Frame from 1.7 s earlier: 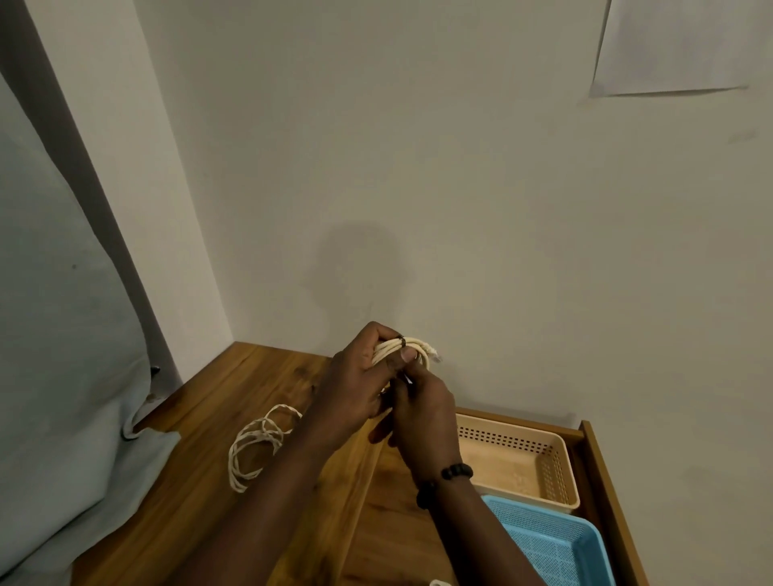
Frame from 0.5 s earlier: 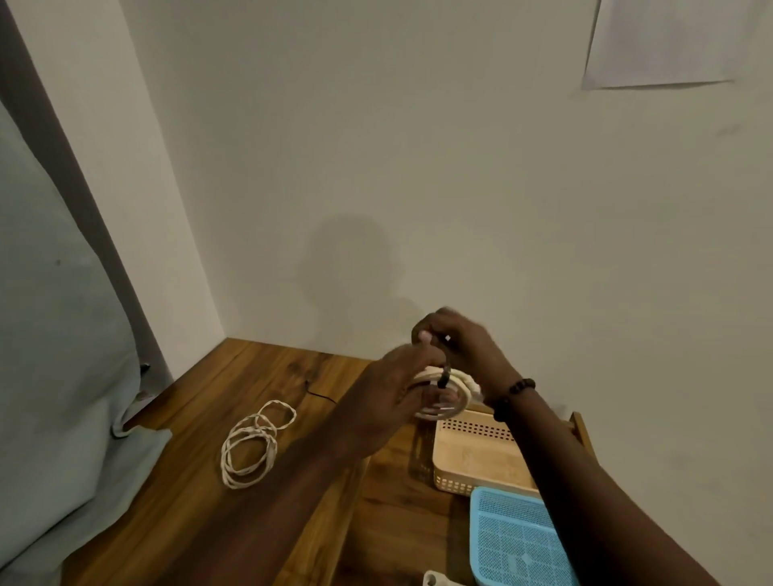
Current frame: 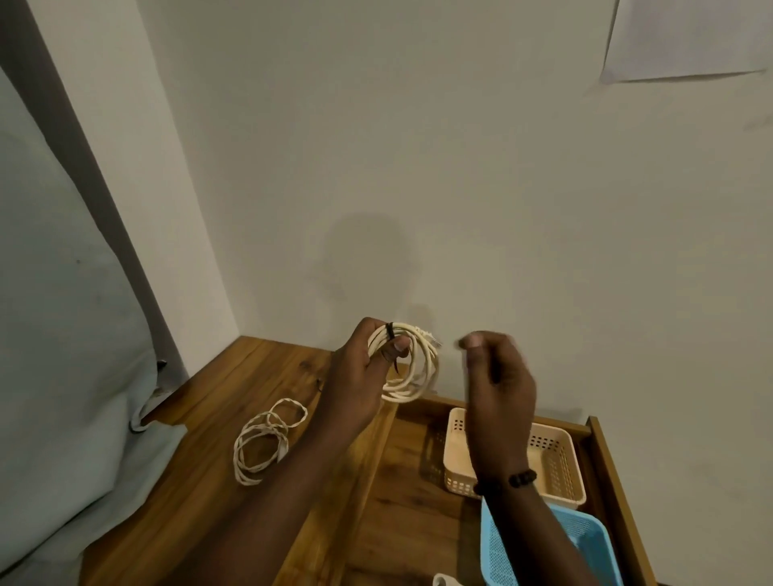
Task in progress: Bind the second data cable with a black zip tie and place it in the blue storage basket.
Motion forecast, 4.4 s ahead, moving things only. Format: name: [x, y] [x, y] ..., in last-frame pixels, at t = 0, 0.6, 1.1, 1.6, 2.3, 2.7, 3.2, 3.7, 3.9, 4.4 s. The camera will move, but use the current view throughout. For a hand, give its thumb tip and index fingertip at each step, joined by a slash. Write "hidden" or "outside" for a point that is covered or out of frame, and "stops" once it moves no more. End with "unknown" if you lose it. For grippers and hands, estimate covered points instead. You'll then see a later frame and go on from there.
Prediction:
white data cable: [405, 361] [411, 369] [406, 380] [412, 389] [410, 392] [408, 393] [404, 392] [428, 421] [444, 419] [490, 470]
black zip tie: [393, 342] [402, 359] [407, 356] [450, 344] [431, 373] [425, 372] [413, 367] [457, 349] [455, 345] [473, 443]
left hand: [405, 333]/[399, 329] [413, 359]/[404, 356] [414, 356]/[399, 333] [417, 359]/[416, 348] [424, 371]/[416, 351] [422, 371]/[414, 351] [420, 368]/[414, 349] [445, 396]/[445, 378] [458, 387]/[456, 379] [466, 451]/[462, 447]
right hand: [471, 341]/[458, 341] [403, 380]/[397, 379] [421, 366]/[421, 362] [463, 335]/[441, 335] [444, 376]/[448, 376] [431, 374]/[437, 378] [418, 370]/[427, 347] [482, 300]/[475, 299] [473, 319]/[460, 329] [507, 473]/[510, 472]

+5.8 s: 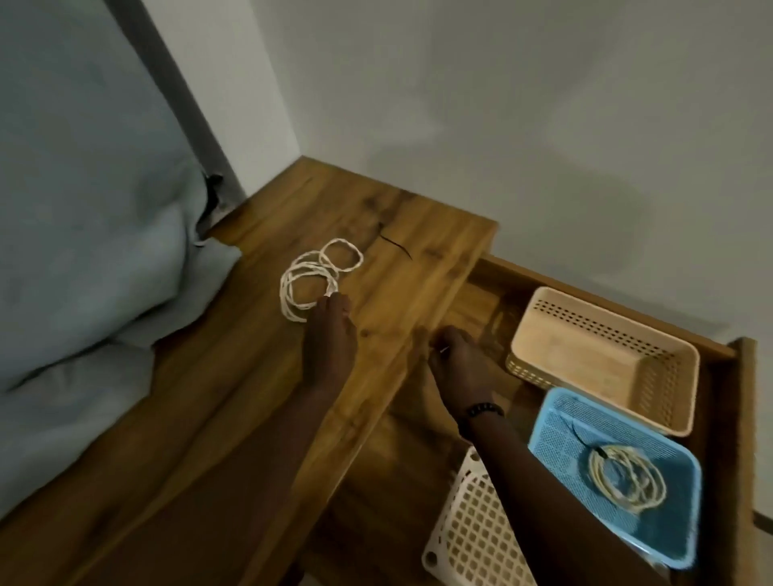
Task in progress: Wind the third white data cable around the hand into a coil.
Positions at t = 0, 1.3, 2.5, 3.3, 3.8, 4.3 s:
twisted white data cable: [314, 280] [429, 206] [494, 407] [433, 346] [498, 272] [439, 176]
left hand: [345, 325]/[349, 311] [237, 111]/[247, 118] unknown
right hand: [434, 352]/[434, 343] [510, 128]/[486, 167] [472, 161]/[440, 208] [385, 332]/[392, 302] [579, 193]/[603, 202] [394, 312]/[412, 318]

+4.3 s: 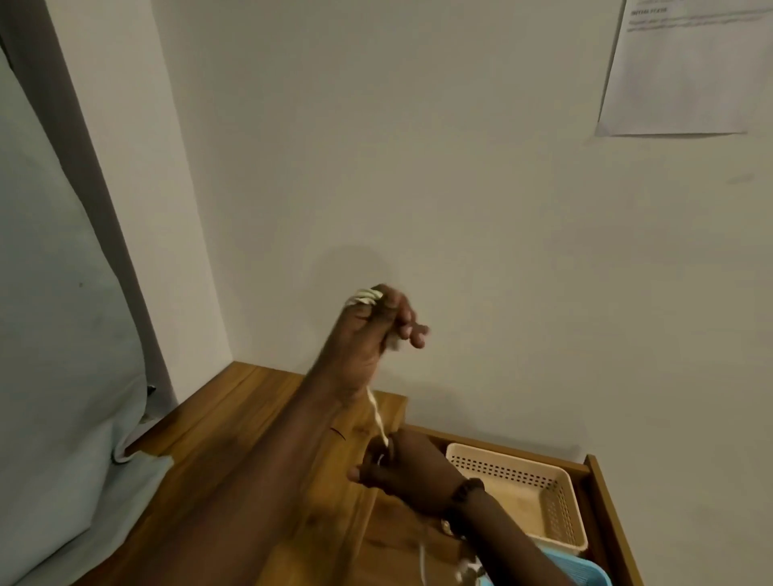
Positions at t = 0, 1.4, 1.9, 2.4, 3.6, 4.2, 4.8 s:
twisted white data cable: [372, 375] [418, 348] [379, 352] [416, 369] [480, 473] [420, 363] [430, 411]
left hand: [397, 292]/[408, 322] [444, 355]/[466, 387] [298, 300]/[311, 320] [395, 360]/[400, 388] [518, 451]/[518, 517] [422, 320]/[445, 377] [426, 368]/[449, 425]
right hand: [356, 468]/[367, 473] [427, 346]/[434, 343] [435, 357]/[394, 394] [492, 312]/[488, 321] [447, 340]/[462, 355] [414, 410]/[412, 413] [465, 339]/[444, 316]

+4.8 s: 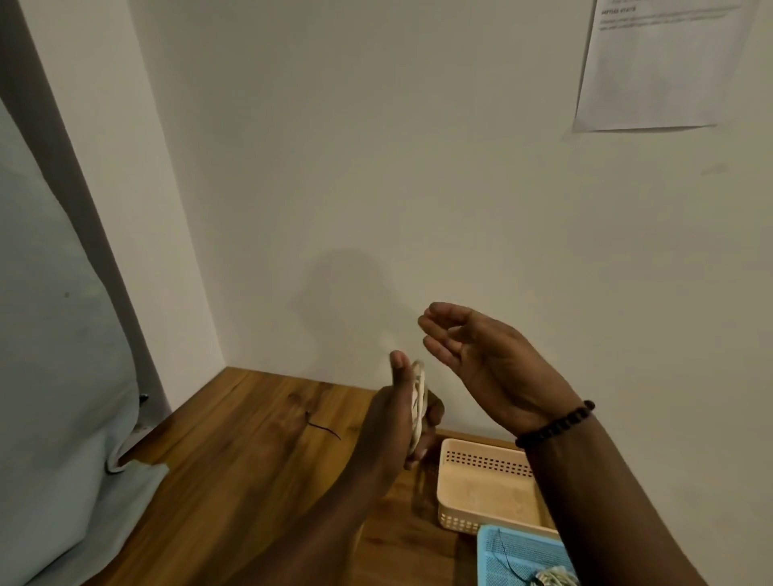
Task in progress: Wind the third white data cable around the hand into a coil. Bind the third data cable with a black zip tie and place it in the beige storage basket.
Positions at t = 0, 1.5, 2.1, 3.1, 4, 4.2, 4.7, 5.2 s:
twisted white data cable: [418, 405] [367, 389] [367, 392] [316, 451] [304, 446] [298, 445] [303, 419] [307, 417]
black zip tie: [322, 426] [322, 426] [322, 426] [322, 426] hidden hidden [302, 426] [301, 427]
left hand: [413, 362]/[438, 418] [372, 362]/[394, 372] [347, 355]/[352, 347] [301, 434]/[300, 434] [293, 430]/[293, 438] [287, 430]/[286, 437] [293, 416]/[287, 407] [291, 413]/[299, 414]
right hand: [450, 333]/[430, 312] [388, 390]/[365, 375] [373, 391]/[373, 395] [358, 411]/[351, 422] [332, 446]/[326, 437] [332, 421]/[330, 418] [308, 431]/[301, 433] [291, 434]/[292, 430]

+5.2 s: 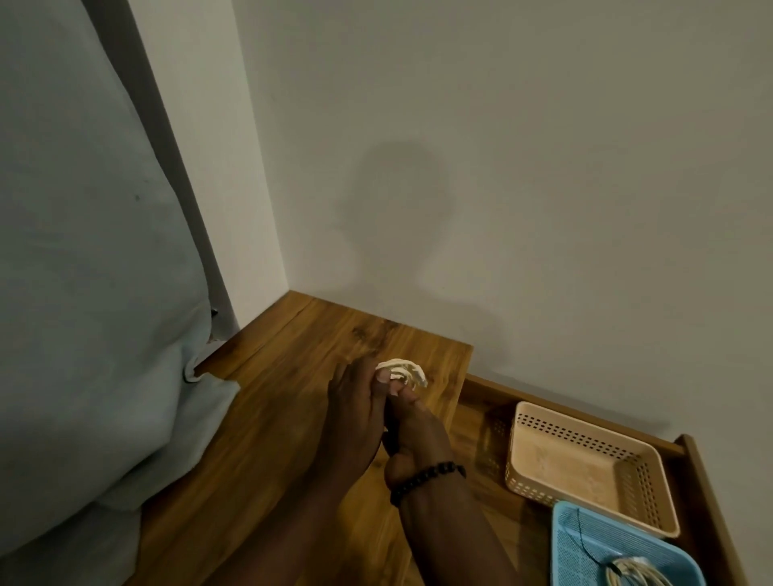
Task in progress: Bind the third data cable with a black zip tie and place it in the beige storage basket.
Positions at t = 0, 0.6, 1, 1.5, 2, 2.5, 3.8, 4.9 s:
twisted white data cable: [401, 375] [425, 397] [431, 392] [495, 381] [522, 354] [511, 348] [509, 347] [503, 344]
black zip tie: [389, 380] [401, 394] [422, 456] [521, 390] [542, 366] [547, 354] [545, 358] [535, 358]
left hand: [385, 370]/[389, 368] [391, 383]/[393, 370] [405, 363]/[413, 357] [484, 335]/[485, 323] [521, 311]/[516, 297] [515, 304]/[508, 290] [537, 316]/[516, 302] [532, 314]/[505, 296]
right hand: [379, 389]/[378, 383] [398, 410]/[410, 401] [423, 426]/[440, 411] [568, 348]/[551, 338] [591, 337]/[585, 306] [592, 328]/[593, 289] [573, 317]/[564, 304] [552, 318]/[540, 305]

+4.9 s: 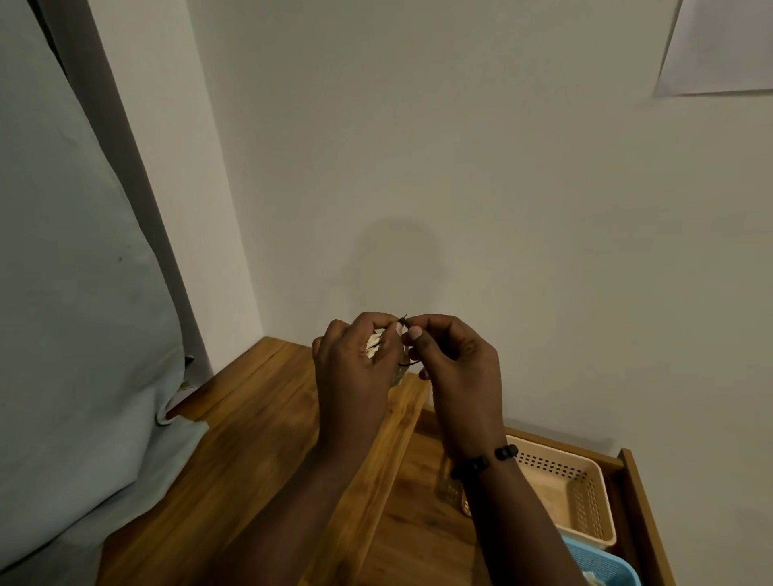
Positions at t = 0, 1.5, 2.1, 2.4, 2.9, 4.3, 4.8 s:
twisted white data cable: [386, 353] [401, 373] [419, 387] [404, 394] [436, 431] [555, 482] [566, 480]
black zip tie: [408, 361] [413, 336] [431, 351] [406, 332] [426, 402] [550, 464] [560, 466]
left hand: [400, 328]/[391, 318] [405, 332]/[409, 326] [442, 379]/[431, 350] [413, 369]/[405, 351] [420, 412]/[415, 408] [544, 493]/[534, 482] [550, 498]/[546, 491]
right hand: [417, 330]/[409, 321] [427, 319]/[422, 315] [443, 324]/[439, 305] [441, 305]/[431, 314] [443, 420]/[439, 424] [574, 502]/[572, 499] [574, 496]/[563, 488]

